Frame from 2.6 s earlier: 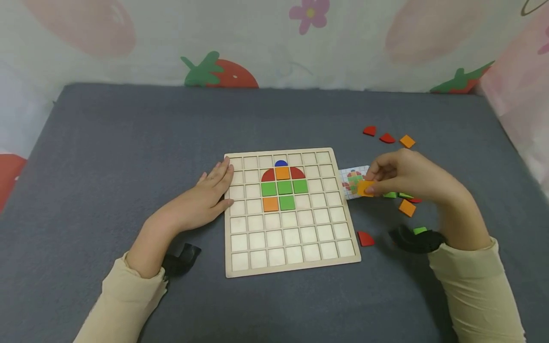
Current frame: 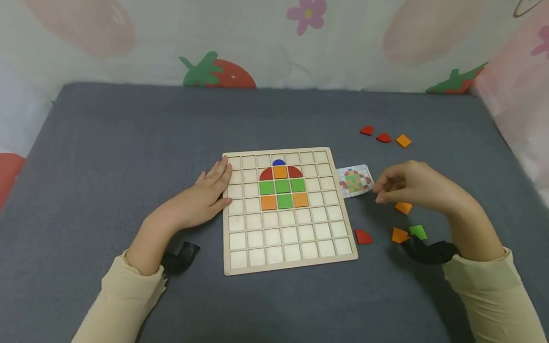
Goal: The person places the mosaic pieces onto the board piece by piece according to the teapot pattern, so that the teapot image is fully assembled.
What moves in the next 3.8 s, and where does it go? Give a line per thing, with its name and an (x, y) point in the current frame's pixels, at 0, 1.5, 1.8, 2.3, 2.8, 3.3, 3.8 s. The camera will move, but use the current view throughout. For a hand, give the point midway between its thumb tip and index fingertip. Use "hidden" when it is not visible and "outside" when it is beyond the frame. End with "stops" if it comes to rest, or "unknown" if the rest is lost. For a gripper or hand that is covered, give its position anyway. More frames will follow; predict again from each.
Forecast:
green square tile: hidden (385, 191) (385, 188) (387, 185) (386, 185) (377, 185) (331, 194)
right hand: (365, 195) (373, 189) (374, 187) (376, 184) (377, 183) (366, 183) (324, 192)

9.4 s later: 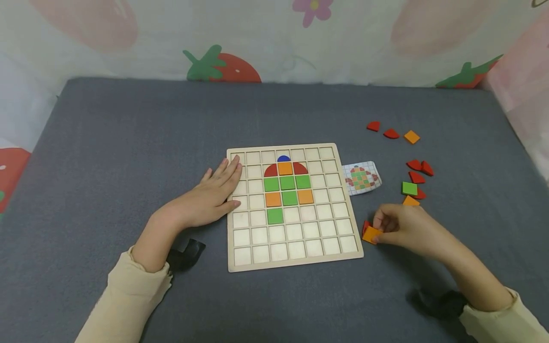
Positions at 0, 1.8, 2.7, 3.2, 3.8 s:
orange square tile: (371, 234) (303, 212) (293, 215) stops
right hand: (365, 231) (300, 208) (290, 209) (291, 207) (325, 203)

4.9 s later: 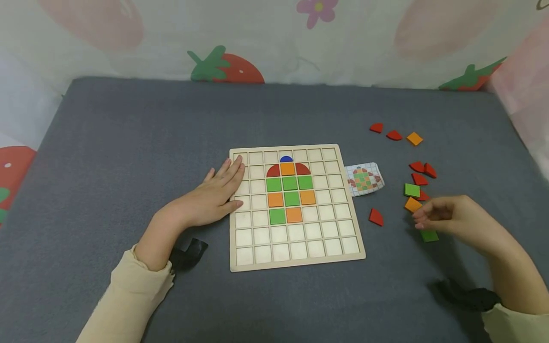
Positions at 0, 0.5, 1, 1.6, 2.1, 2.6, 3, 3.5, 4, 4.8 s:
green square tile: (430, 234) (426, 233) (427, 233) (404, 228) (401, 226) (400, 225) (390, 221) (361, 211) (329, 207) (310, 208)
right hand: (401, 218) (408, 226) (412, 229) (392, 225) (389, 224) (388, 225) (380, 219) (353, 210) (324, 206) (308, 206)

